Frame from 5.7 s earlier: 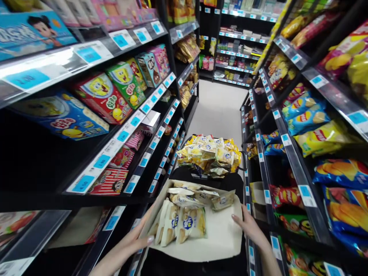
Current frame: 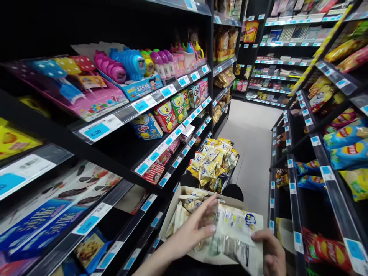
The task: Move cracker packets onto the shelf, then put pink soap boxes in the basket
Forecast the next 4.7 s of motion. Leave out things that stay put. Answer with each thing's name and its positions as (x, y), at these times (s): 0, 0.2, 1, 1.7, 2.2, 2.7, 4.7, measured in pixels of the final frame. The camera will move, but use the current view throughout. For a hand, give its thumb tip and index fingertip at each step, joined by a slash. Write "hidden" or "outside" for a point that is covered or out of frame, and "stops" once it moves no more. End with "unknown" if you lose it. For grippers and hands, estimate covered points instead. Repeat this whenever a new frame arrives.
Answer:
cream and yellow cracker packet: (236, 234) (237, 227) (229, 223) (234, 233) (233, 215) (230, 214) hidden
left hand: (214, 228)/(216, 197) (224, 235)/(220, 189) (220, 211)/(218, 223) (213, 221)/(221, 220) (213, 209)/(207, 223) (212, 205)/(206, 218) (202, 248)/(209, 240)
right hand: (259, 253)/(250, 241) (250, 235)/(251, 229) (248, 224)/(243, 234) (254, 226)/(249, 235) (248, 229)/(247, 250) (250, 220)/(251, 243) unknown

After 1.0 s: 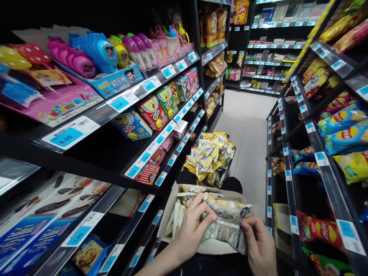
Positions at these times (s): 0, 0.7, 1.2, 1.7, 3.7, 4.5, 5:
cream and yellow cracker packet: (226, 221) (231, 232) (230, 213) (226, 211) hidden hidden hidden
cream and yellow cracker packet: hidden hidden hidden hidden (210, 221) (203, 219) (222, 206)
left hand: (215, 211)/(214, 223) (209, 222)/(217, 220) (208, 210)/(202, 223) (207, 206)/(202, 219) (202, 243)/(209, 234) (196, 220)/(198, 211) (198, 207)/(214, 199)
right hand: (244, 221)/(240, 230) (251, 223)/(247, 231) (245, 226)/(245, 246) (247, 216)/(249, 238) unknown

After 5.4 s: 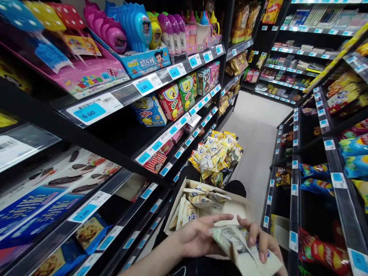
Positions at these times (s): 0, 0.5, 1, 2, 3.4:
cream and yellow cracker packet: (244, 249) (242, 231) (237, 218) (240, 235) (228, 225)
left hand: (211, 240)/(233, 219) (231, 242)/(231, 204) (227, 223)/(230, 215) (221, 223)/(225, 219) (213, 211)/(212, 197)
right hand: (270, 258)/(263, 263) (271, 235)/(265, 210) (247, 230)/(245, 223) (266, 240)/(258, 240) (248, 230)/(247, 214)

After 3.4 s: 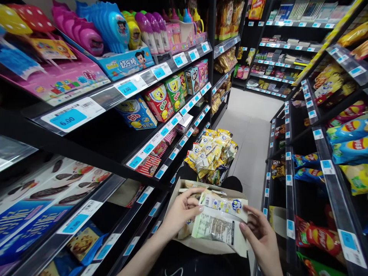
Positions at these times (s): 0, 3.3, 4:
cream and yellow cracker packet: (223, 221) (222, 222) outside
left hand: (206, 208)/(206, 195) (210, 228)/(206, 207) outside/(237, 261)
right hand: (242, 223)/(242, 208) (225, 229)/(224, 230) outside

